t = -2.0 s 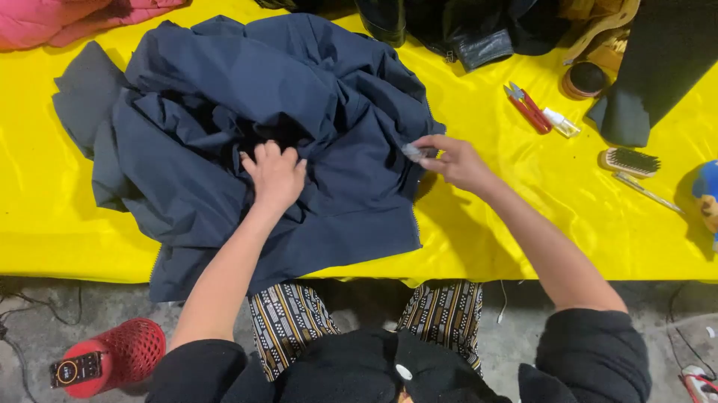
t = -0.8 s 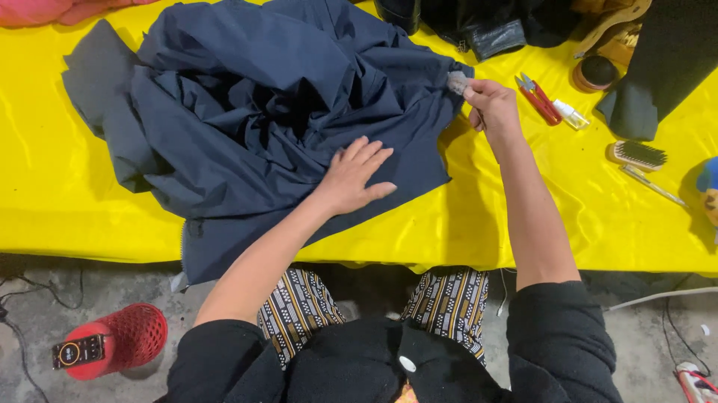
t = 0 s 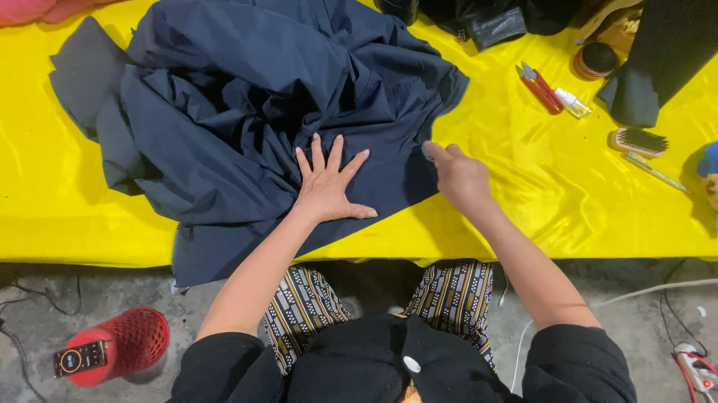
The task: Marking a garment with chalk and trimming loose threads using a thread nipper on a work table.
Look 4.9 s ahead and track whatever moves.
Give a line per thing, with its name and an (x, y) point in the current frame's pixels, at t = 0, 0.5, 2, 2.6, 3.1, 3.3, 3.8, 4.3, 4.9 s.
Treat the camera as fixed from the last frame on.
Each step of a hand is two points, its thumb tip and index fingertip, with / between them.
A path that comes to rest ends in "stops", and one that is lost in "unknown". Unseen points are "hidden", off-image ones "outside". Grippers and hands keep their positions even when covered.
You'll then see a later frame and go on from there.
wooden stick with cloth-wrapped tip: (431, 153) (423, 143) (396, 206) (432, 185) (432, 163) (382, 176) (374, 165) (374, 166) (428, 165)
right hand: (432, 168)/(423, 146) (425, 161)/(414, 140) (402, 220)/(389, 209) (433, 195)/(430, 184) (431, 182)/(426, 161) (384, 190)/(374, 175) (381, 179)/(365, 163) (379, 178)/(365, 165) (428, 178)/(420, 162)

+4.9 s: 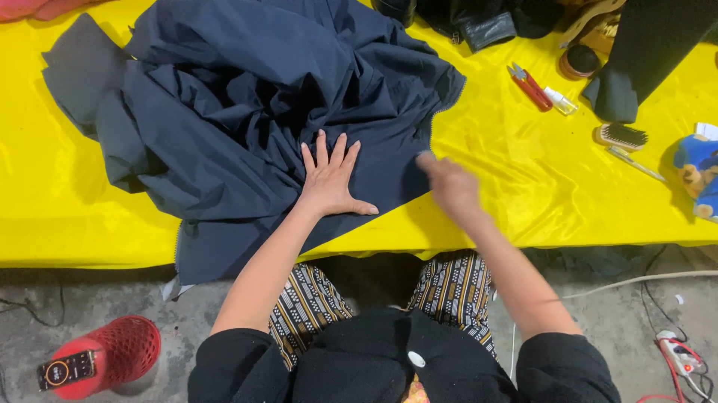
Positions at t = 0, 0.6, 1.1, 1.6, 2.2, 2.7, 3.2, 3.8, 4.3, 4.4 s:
wooden stick with cloth-wrapped tip: (426, 161) (590, 54) (587, 59) (363, 186) (384, 162) (397, 152) (394, 139) (408, 135) (436, 129) (446, 130)
left hand: (377, 212)/(357, 143) (378, 207)/(359, 142) (377, 206)/(358, 142) (362, 226)/(342, 161) (361, 225)/(339, 159) (362, 227)/(338, 157) (362, 228)/(338, 160) (408, 301)/(384, 309) (390, 274)/(389, 280) (387, 266)/(386, 274)
right hand: (427, 173)/(419, 159) (592, 62)/(593, 46) (588, 68)/(593, 49) (376, 196)/(360, 186) (387, 174)/(379, 161) (406, 175)/(391, 152) (400, 154)/(385, 136) (406, 141)/(402, 122) (440, 133)/(436, 116) (451, 134)/(446, 133)

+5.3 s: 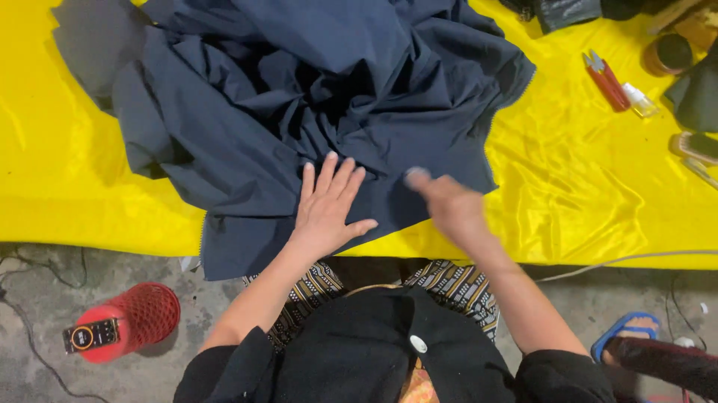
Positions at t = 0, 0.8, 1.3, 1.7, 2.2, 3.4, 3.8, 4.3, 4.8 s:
wooden stick with cloth-wrapped tip: (417, 178) (412, 216) (422, 169) (410, 156) (420, 125) (375, 134) (390, 169) (382, 154) (396, 180)
left hand: (377, 222)/(363, 169) (378, 236)/(356, 167) (380, 235)/(356, 167) (379, 235)/(356, 167) (381, 235)/(355, 167) (380, 236)/(355, 180) stops
right hand: (431, 189)/(412, 178) (423, 233)/(408, 222) (435, 187)/(417, 168) (420, 169)/(404, 151) (428, 144)/(411, 121) (382, 143)/(361, 134) (400, 175)/(379, 170) (392, 164)/(372, 154) (409, 193)/(391, 180)

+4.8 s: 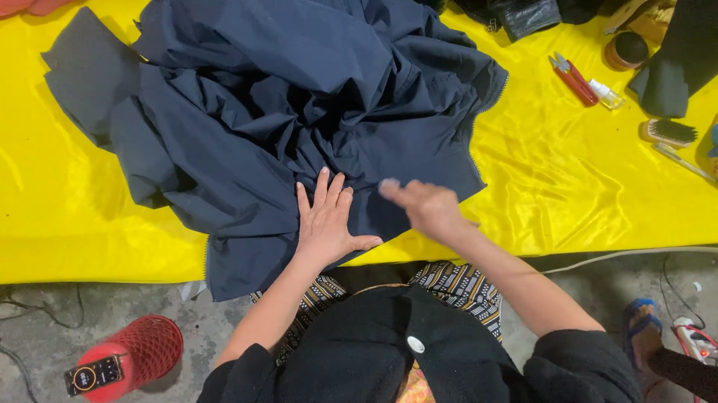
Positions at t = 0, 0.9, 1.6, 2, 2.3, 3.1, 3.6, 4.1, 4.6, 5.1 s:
wooden stick with cloth-wrapped tip: (389, 188) (411, 218) (427, 176) (426, 165) (403, 169) (407, 213) (454, 171) (646, 65) (621, 53) (631, 73)
right hand: (403, 199)/(385, 188) (421, 235)/(408, 221) (436, 191)/(416, 175) (432, 194)/(425, 177) (412, 182)/(396, 167) (420, 227)/(401, 219) (456, 186)/(453, 180) (650, 76)/(655, 55) (607, 60)/(619, 48) (597, 96)/(599, 73)

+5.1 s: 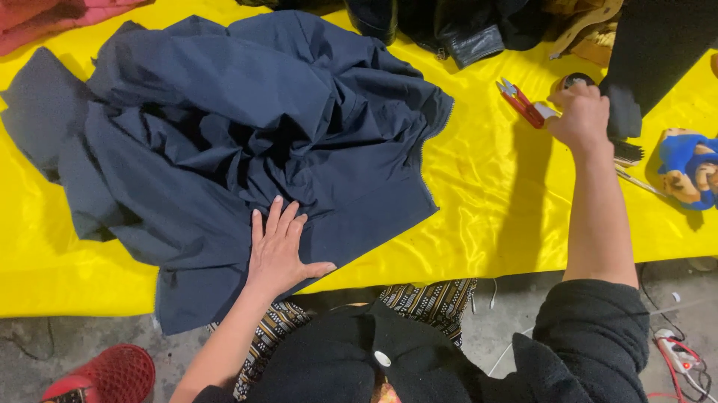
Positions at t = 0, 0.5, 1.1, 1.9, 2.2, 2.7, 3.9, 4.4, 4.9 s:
wooden stick with cloth-wrapped tip: (577, 99) (586, 125) stops
small spray bottle with white cap: (546, 112) (521, 104) (362, 185) (356, 224) (379, 205) (394, 202) (426, 189) (354, 188) (343, 150)
left hand: (334, 262)/(305, 215) (336, 264)/(308, 216) (338, 271)/(309, 221) (338, 268)/(319, 211) (338, 268)/(317, 211) (340, 275)/(317, 212) (339, 273)/(317, 213) (341, 269)/(315, 218) (348, 246)/(324, 186)
right hand: (549, 119)/(550, 98) (514, 119)/(531, 95) (360, 190)/(347, 166) (353, 239)/(349, 215) (373, 219)/(375, 194) (389, 209)/(397, 170) (421, 201)/(426, 177) (351, 192)/(343, 168) (330, 157)/(334, 143)

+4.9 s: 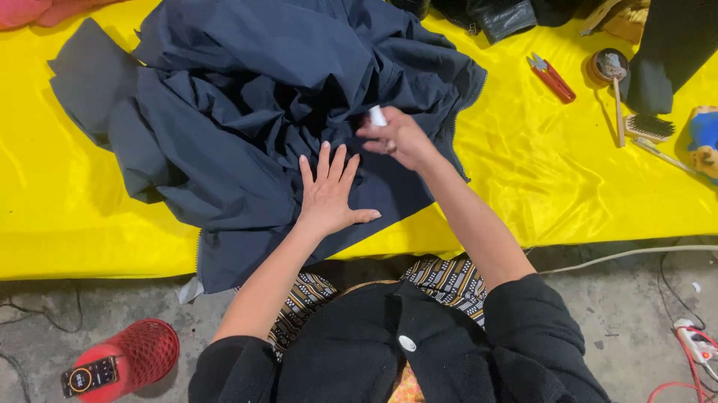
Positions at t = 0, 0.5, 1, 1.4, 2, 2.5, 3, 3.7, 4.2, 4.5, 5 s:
navy blue jacket: (273, 130) (273, 130) (277, 126) (293, 124) stops
small spray bottle with white cap: (378, 118) (449, 127) (454, 120) (492, 103) (407, 95) (424, 98) (385, 114) (412, 94) (408, 107) (393, 107) (399, 112)
left hand: (379, 213)/(357, 155) (374, 215)/(355, 158) (263, 166)/(247, 155) (303, 170)/(283, 162) (361, 151)/(342, 81) (377, 157)/(367, 105) (388, 159)/(367, 95) (391, 161)/(377, 96) stops
right hand: (363, 126)/(366, 114) (436, 135)/(445, 118) (441, 126)/(448, 116) (481, 114)/(492, 97) (396, 102)/(404, 97) (410, 106)/(415, 82) (381, 124)/(380, 111) (400, 103)/(403, 83) (396, 112)/(392, 92) (387, 118)/(382, 108) (387, 125)/(387, 111)

